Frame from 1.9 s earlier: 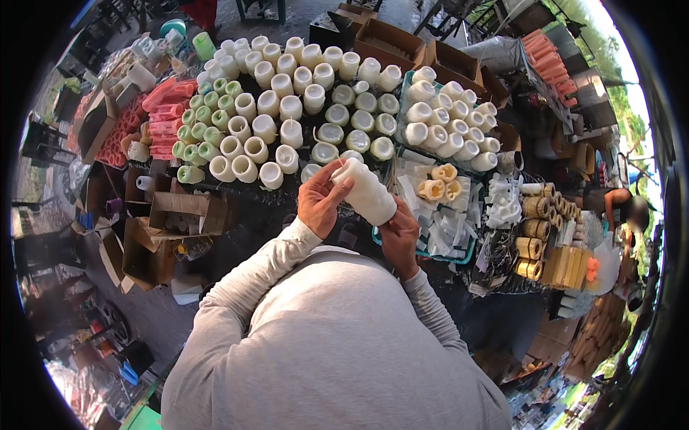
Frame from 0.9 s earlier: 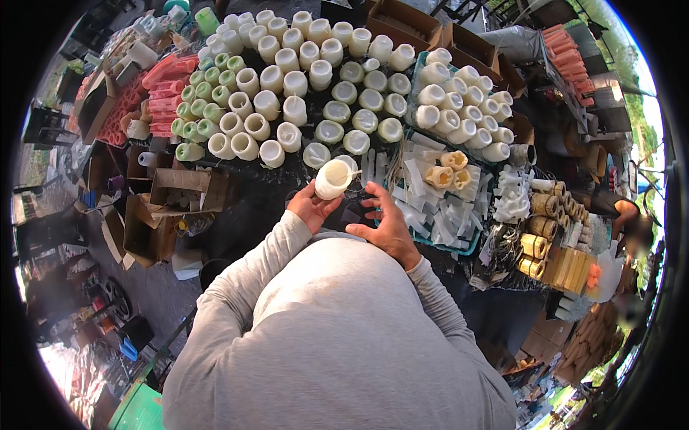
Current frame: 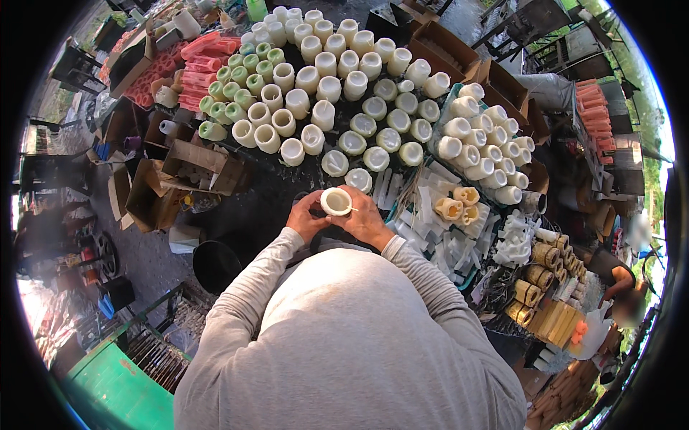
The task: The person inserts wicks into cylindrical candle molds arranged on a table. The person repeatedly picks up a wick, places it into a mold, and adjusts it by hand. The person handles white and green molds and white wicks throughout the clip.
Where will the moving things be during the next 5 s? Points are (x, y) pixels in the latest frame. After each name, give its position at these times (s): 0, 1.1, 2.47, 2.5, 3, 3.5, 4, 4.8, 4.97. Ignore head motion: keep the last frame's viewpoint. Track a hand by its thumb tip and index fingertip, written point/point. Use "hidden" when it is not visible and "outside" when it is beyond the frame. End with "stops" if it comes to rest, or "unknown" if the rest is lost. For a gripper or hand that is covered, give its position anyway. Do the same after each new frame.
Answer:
hollow white cylindrical candle mold: (336, 203) (236, 171) (231, 186) (232, 186) (231, 192) (241, 186) (287, 152) stops
filled white cylindrical candle mold: (323, 114) (320, 115) (348, 105) stops
filled white cylindrical candle mold: (312, 139) (312, 139) (311, 140) (312, 140) (324, 119) stops
filled white cylindrical candle mold: (292, 152) (292, 152) (292, 152) (292, 152) (292, 152) (299, 150) (311, 138) stops
left hand: (332, 219)/(327, 195) (264, 199)/(248, 175) (260, 209)/(242, 187) (261, 209)/(242, 187) (259, 212)/(241, 191) (270, 206)/(253, 186) (308, 168)/(290, 151) (304, 169)/(285, 152) (297, 176)/(274, 155)
right hand: (329, 220)/(336, 190) (338, 139)/(324, 106) (322, 159)/(310, 131) (322, 160)/(309, 132) (333, 126)/(319, 104) (307, 161)/(296, 141) (316, 143)/(309, 130) (306, 164)/(310, 158) (386, 202)/(395, 198)

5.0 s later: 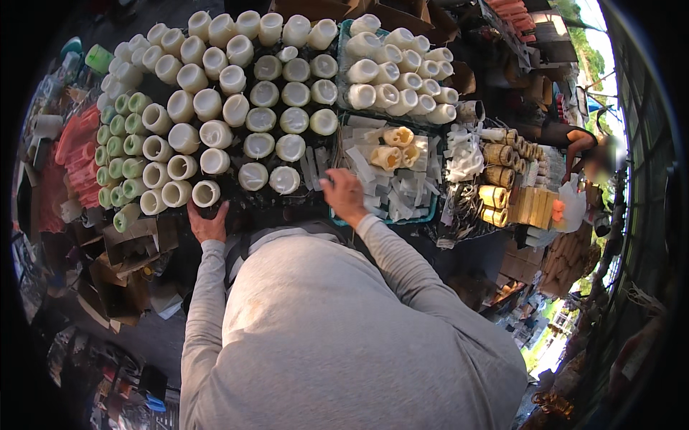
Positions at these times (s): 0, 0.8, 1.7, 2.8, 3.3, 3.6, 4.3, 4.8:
flat white wax strip: hidden (302, 206) (209, 193) (242, 195) (254, 212) (239, 231) (209, 191) hidden
left hand: (224, 203)/(192, 195) (285, 212)/(283, 204) (208, 202)/(206, 198) (239, 206)/(235, 198) (242, 221)/(242, 215) (238, 228)/(226, 202) (205, 202)/(204, 197) (203, 190)/(204, 185)
right hand: (321, 183)/(328, 174) (315, 201)/(314, 195) (213, 196)/(211, 187) (243, 192)/(248, 184) (256, 199)/(249, 205) (247, 236)/(242, 222) (218, 191)/(222, 184) (258, 198)/(261, 194)

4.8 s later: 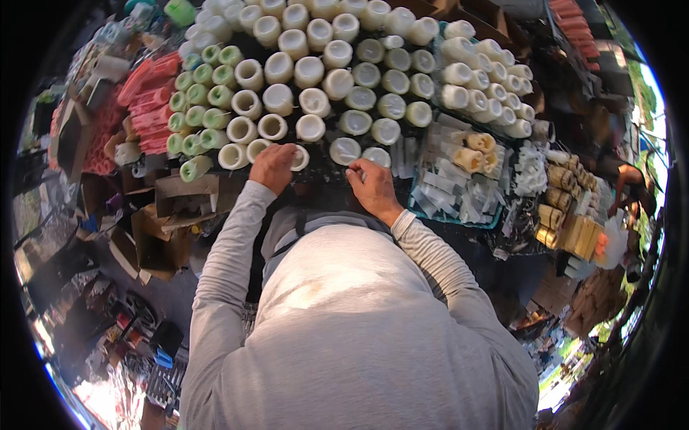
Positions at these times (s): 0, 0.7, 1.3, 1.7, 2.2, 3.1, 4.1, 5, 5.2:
flat white wax strip: hidden hidden (458, 182) (457, 188) (455, 178) (342, 185) (302, 165) (325, 169) (332, 169)
left hand: (291, 156)/(293, 150) (283, 156)/(282, 149) (341, 192)/(338, 182) (362, 194)/(362, 184) (365, 201)/(363, 191) (292, 187)/(289, 170) (285, 171)/(286, 163) (295, 166)/(298, 157) (296, 165)/(299, 159)
right hand: (349, 173)/(352, 170) (427, 188)/(430, 172) (454, 185)/(459, 178) (462, 184)/(465, 182) (449, 187)/(456, 188) (357, 198)/(360, 187) (308, 172)/(314, 167) (341, 180)/(344, 171) (345, 180)/(347, 170)

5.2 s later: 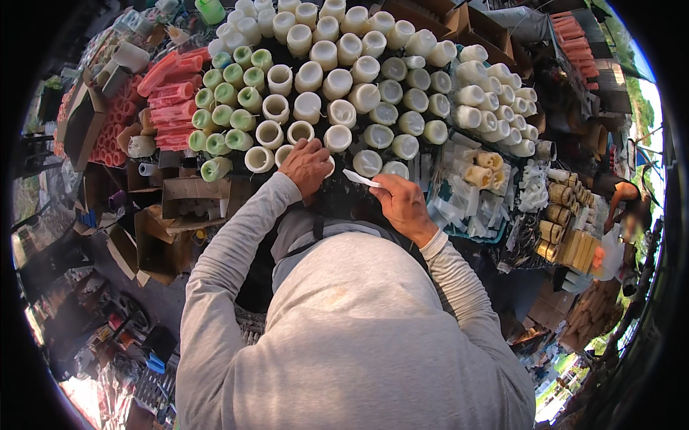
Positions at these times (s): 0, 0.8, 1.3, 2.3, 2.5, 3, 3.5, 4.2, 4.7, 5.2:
flat white wax strip: (361, 178) (328, 170) (338, 176) (364, 192) (366, 195) (341, 199) (345, 177) (329, 173) hidden hidden
left hand: (320, 174)/(323, 168) (325, 163)/(325, 162) (322, 161)/(324, 159) (360, 206)/(348, 203) (350, 206)/(344, 203) (337, 202)/(334, 195) (318, 163)/(322, 160) (320, 163)/(329, 154) (312, 192)/(316, 180) (394, 216)/(398, 205)
right hand: (373, 190)/(376, 180) (331, 178)/(333, 167) (330, 187)/(328, 173) (364, 191)/(361, 189) (367, 184)/(356, 188) (337, 205)/(337, 203) (352, 184)/(352, 177) (333, 185)/(332, 175) (440, 219)/(449, 209) (457, 198)/(460, 190)

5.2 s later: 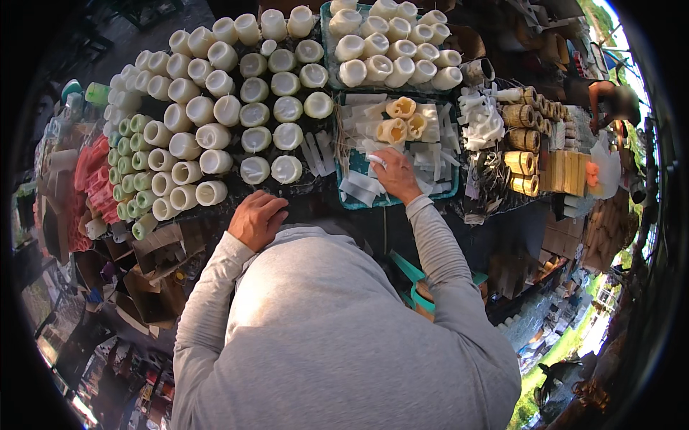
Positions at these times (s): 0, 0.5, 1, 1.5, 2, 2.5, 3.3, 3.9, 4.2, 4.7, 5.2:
flat white wax strip: (377, 160) (341, 173) (229, 219) (199, 216) (205, 206) (165, 189) (166, 193) (161, 209) (157, 187) (173, 180) (170, 216)
left hand: (283, 216)/(283, 204) (324, 184)/(323, 182) (223, 236)/(224, 231) (191, 232)/(199, 231) (197, 228)/(201, 220) unknown
right hand: (373, 165)/(376, 154) (354, 162)/(352, 160) (232, 207)/(234, 203) (192, 224)/(192, 220) (198, 233)/(196, 225) (163, 204)/(162, 197) (157, 224)/(163, 226) (153, 238)/(151, 232) (146, 208)/(148, 205) (168, 191)/(169, 186) (170, 214)/(159, 192)

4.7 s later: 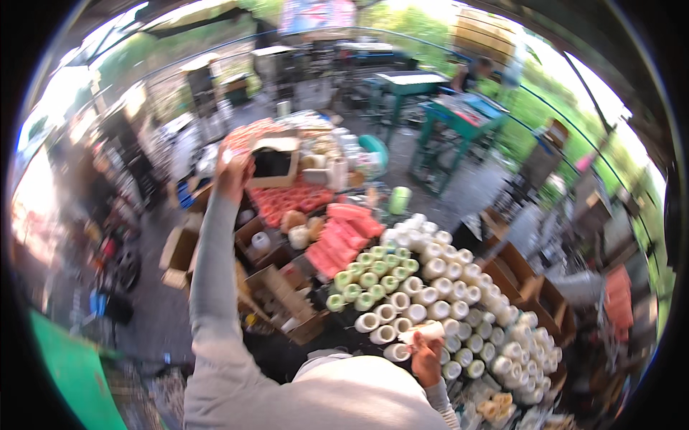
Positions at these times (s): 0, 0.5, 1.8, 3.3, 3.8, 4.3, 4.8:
flat white wax strip: (422, 333) (404, 344) (390, 338) (388, 357) (386, 335) stops
left hand: (244, 155)/(231, 136) (206, 94)/(206, 86) (374, 338)/(378, 337) (385, 330)/(389, 330) (392, 328)/(388, 322) (376, 337)/(396, 322) (379, 317)/(391, 313)
right hand: (412, 332)/(414, 331) (406, 344)/(417, 330) (390, 337)/(395, 333) (380, 360)/(386, 350) (383, 344)/(394, 335) (384, 339)/(384, 334) (380, 342)/(385, 339)

